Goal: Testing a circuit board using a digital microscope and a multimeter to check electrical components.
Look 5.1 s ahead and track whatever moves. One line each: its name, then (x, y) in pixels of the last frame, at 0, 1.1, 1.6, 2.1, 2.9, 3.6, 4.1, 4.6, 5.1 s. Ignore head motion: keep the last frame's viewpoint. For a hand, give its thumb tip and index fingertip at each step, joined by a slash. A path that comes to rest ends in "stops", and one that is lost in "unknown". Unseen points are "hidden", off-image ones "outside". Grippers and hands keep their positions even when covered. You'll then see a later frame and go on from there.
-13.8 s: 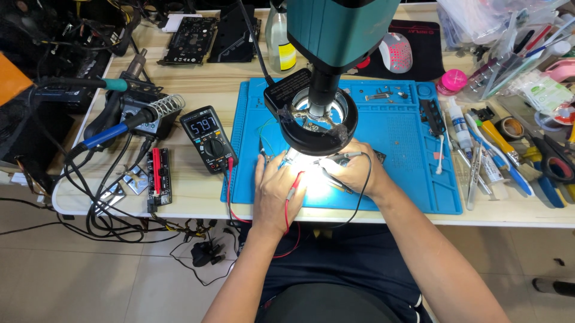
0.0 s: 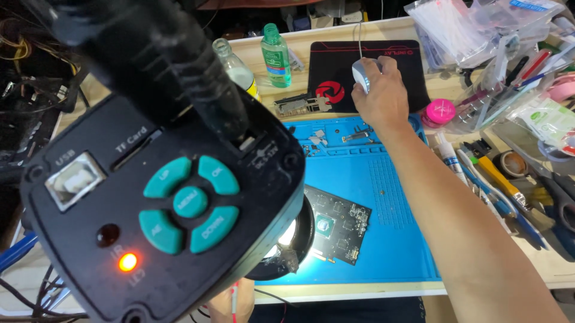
red multimeter probe: hidden hidden (231, 283) (232, 283) (238, 284) (238, 284) (239, 288) (220, 268) (229, 272)
white honeycomb computer mouse: (367, 76) (375, 75) (374, 72) (367, 77) (368, 76) (368, 76) (368, 74) (373, 82) (378, 90)
right hand: (357, 85)/(364, 59) (365, 87)/(371, 60) (363, 83)/(375, 55) (358, 91)/(362, 60) (358, 85)/(361, 63) (358, 86)/(361, 63) (358, 85)/(368, 57) (373, 57)/(379, 46) (431, 218)/(419, 227)

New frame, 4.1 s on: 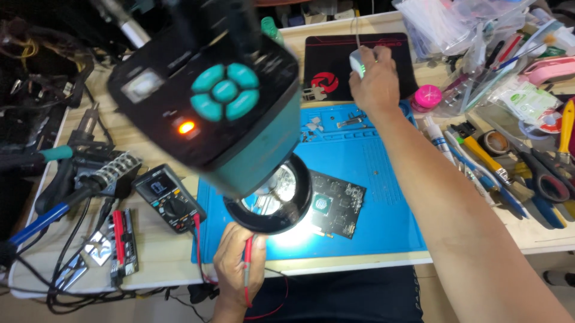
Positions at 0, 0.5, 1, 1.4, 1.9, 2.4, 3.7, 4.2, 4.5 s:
red multimeter probe: (247, 256) (229, 239) (237, 243) outside (352, 318) (264, 311) (269, 278) (270, 289) (281, 278)
black multimeter probe: hidden hidden hidden hidden outside hidden (264, 296) hidden hidden
white honeycomb computer mouse: (362, 64) (366, 69) (372, 75) stops
left hand: (258, 238)/(263, 234) (240, 241)/(232, 215) (248, 243)/(245, 226) outside outside/(360, 315) outside/(263, 296) (273, 307)/(266, 281) (272, 297)/(267, 288) (279, 290)/(273, 286)
right hand: (353, 74)/(362, 47) (366, 43)/(371, 34) (421, 181)/(411, 193) outside/(350, 312) outside/(333, 318) outside/(334, 306) (364, 293)/(355, 276) (364, 280)/(357, 272) (357, 286)/(349, 277)

